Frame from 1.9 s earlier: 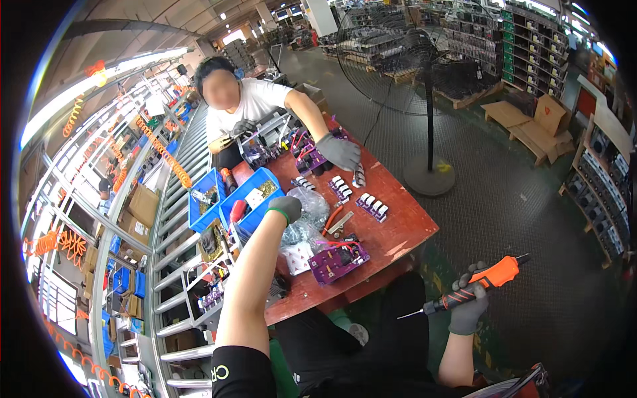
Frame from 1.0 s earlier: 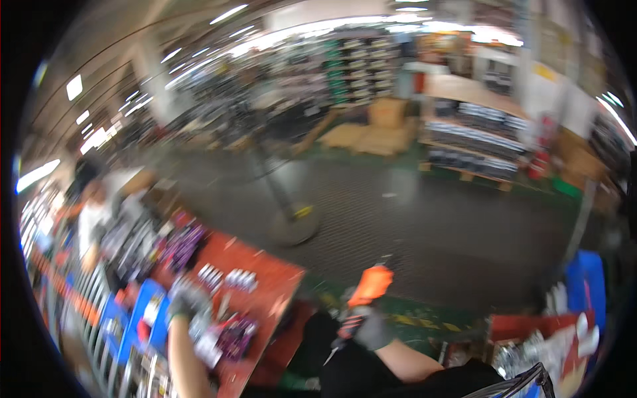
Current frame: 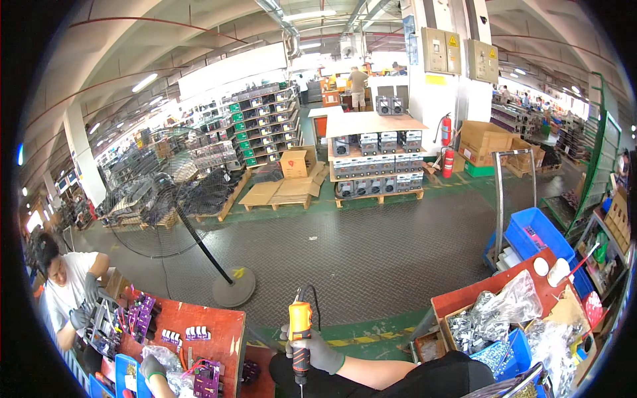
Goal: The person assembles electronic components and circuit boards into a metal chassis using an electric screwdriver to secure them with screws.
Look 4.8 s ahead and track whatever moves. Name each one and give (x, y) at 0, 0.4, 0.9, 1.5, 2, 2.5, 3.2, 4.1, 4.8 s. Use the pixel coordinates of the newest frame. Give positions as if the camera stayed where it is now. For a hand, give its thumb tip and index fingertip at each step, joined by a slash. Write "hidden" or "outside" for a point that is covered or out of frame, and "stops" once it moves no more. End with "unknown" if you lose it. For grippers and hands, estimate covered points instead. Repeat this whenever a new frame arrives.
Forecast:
orange and black electric screwdriver: (301, 338) (302, 339) (297, 341) (281, 290) (242, 248) (195, 311) outside outside outside
left hand: (156, 367)/(153, 365) (154, 363)/(151, 361) (139, 338)/(136, 337) outside unknown
right hand: (292, 344)/(283, 330) (293, 344)/(284, 330) (290, 345)/(280, 331) (275, 281)/(273, 281) (245, 230)/(235, 232) (185, 285)/(170, 282) outside/(169, 394) outside/(190, 392) outside/(199, 393)

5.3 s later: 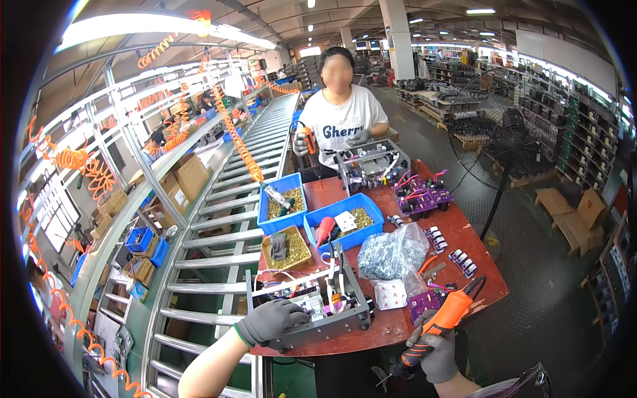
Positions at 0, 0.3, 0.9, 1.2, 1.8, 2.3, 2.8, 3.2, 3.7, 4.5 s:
orange and black electric screwdriver: (435, 329) (435, 331) (436, 331) (437, 331) (436, 331) (439, 338) (439, 340) (439, 341) (426, 313) (324, 245)
left hand: (295, 328)/(306, 319) (294, 331)/(306, 318) (296, 324)/(306, 318) (300, 324)/(305, 317) (293, 331)/(307, 317) (301, 320)/(304, 314) (300, 320)/(303, 314) (303, 323)/(308, 316) (314, 336)/(304, 324) (328, 335)/(309, 317)
right hand: (427, 339)/(428, 317) (428, 339)/(428, 318) (426, 341)/(427, 318) (427, 341)/(428, 319) (427, 341)/(427, 320) (436, 343)/(434, 322) (439, 344)/(436, 321) (435, 347)/(436, 319) (424, 322)/(421, 279) (308, 247)/(318, 201)

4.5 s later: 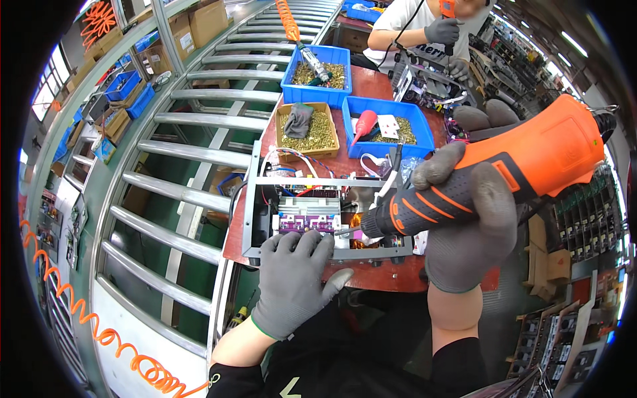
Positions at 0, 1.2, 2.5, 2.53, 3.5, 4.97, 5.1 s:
orange and black electric screwdriver: (488, 177) (424, 148) (388, 127) (388, 124) (385, 121) (373, 125) (372, 123)
right hand: (487, 175)/(485, 103) (356, 171)/(380, 89) (309, 158)/(340, 100) (309, 157)/(340, 101) (312, 156)/(333, 92) (309, 160)/(321, 96) (309, 158)/(321, 97)

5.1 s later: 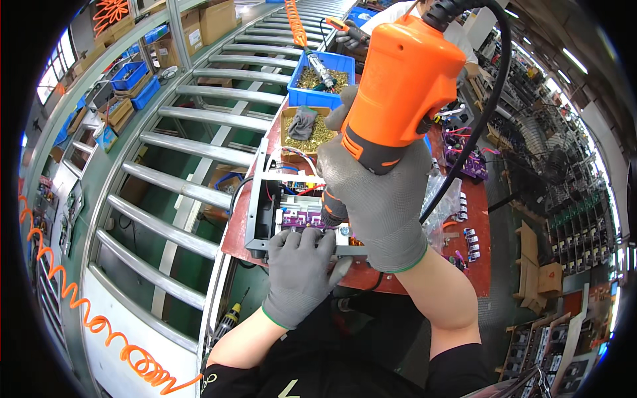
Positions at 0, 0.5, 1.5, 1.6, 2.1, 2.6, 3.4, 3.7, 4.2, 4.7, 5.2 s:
orange and black electric screwdriver: (382, 123) (375, 136) (500, 334) (496, 333) (488, 324) (486, 327) stops
left hand: (346, 259)/(330, 236) (345, 259)/(329, 238) (324, 257)/(326, 238) (323, 255)/(325, 239) (312, 241)/(310, 233) (312, 235)/(305, 225) (312, 235)/(304, 225) (307, 233)/(304, 225) (306, 235)/(305, 223) (311, 238)/(317, 231) (310, 238)/(317, 232)
right hand: (323, 151)/(338, 97) (319, 151)/(343, 113) (518, 334)/(523, 315) (513, 332)/(517, 314) (498, 328)/(507, 311) (492, 327)/(498, 310) (487, 325)/(494, 308) stops

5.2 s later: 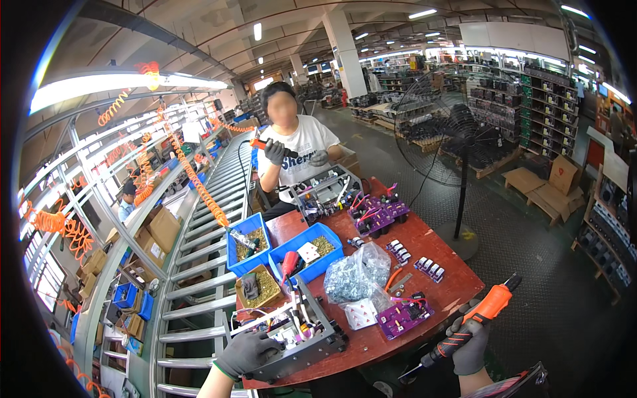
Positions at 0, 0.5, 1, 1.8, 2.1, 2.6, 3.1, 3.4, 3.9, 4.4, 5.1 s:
orange and black electric screwdriver: (470, 324) (470, 325) (470, 325) (465, 320) (468, 321) (469, 322) (470, 322) (472, 321) (473, 330) (493, 339) (509, 336)
left hand: (277, 354)/(280, 349) (275, 354)/(282, 348) (274, 356)/(282, 348) (275, 357)/(280, 349) (276, 357)/(280, 349) (273, 356)/(281, 348) (282, 353)/(286, 347) (283, 352)/(285, 347) (280, 354)/(281, 347) (280, 346)/(278, 343) (375, 266)/(380, 266)
right hand: (470, 323)/(475, 305) (471, 324)/(475, 306) (469, 323)/(475, 305) (465, 319)/(468, 302) (468, 319)/(472, 302) (469, 320)/(473, 302) (470, 318)/(472, 301) (470, 319)/(471, 302) (477, 328)/(479, 309) (501, 335)/(504, 315) (514, 332)/(516, 317)

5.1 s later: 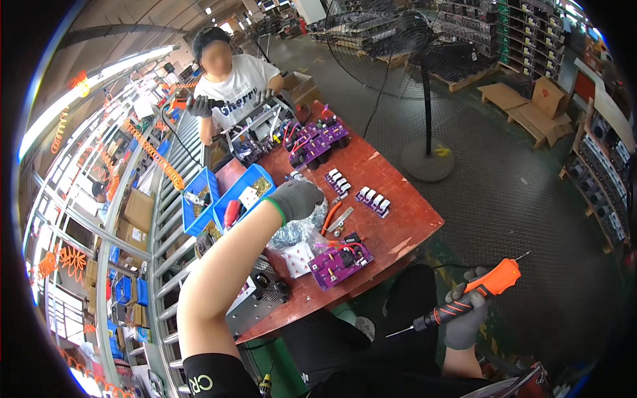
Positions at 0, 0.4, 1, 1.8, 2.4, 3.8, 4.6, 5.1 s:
orange and black electric screwdriver: (471, 297) (462, 285) (464, 291) (461, 297) (459, 294) (374, 308) (346, 313) (344, 315)
left hand: (306, 204)/(315, 204) (296, 213)/(301, 210) (300, 209)/(298, 209) (305, 210)/(301, 208) (306, 205)/(301, 201) (193, 298)/(212, 292) (207, 306)/(205, 301) (191, 311)/(189, 307)
right hand: (476, 294)/(481, 270) (467, 283)/(471, 260) (469, 287)/(473, 265) (468, 292)/(471, 270) (464, 289)/(469, 268) (371, 306)/(376, 281) (336, 309)/(335, 309) (335, 312)/(335, 307)

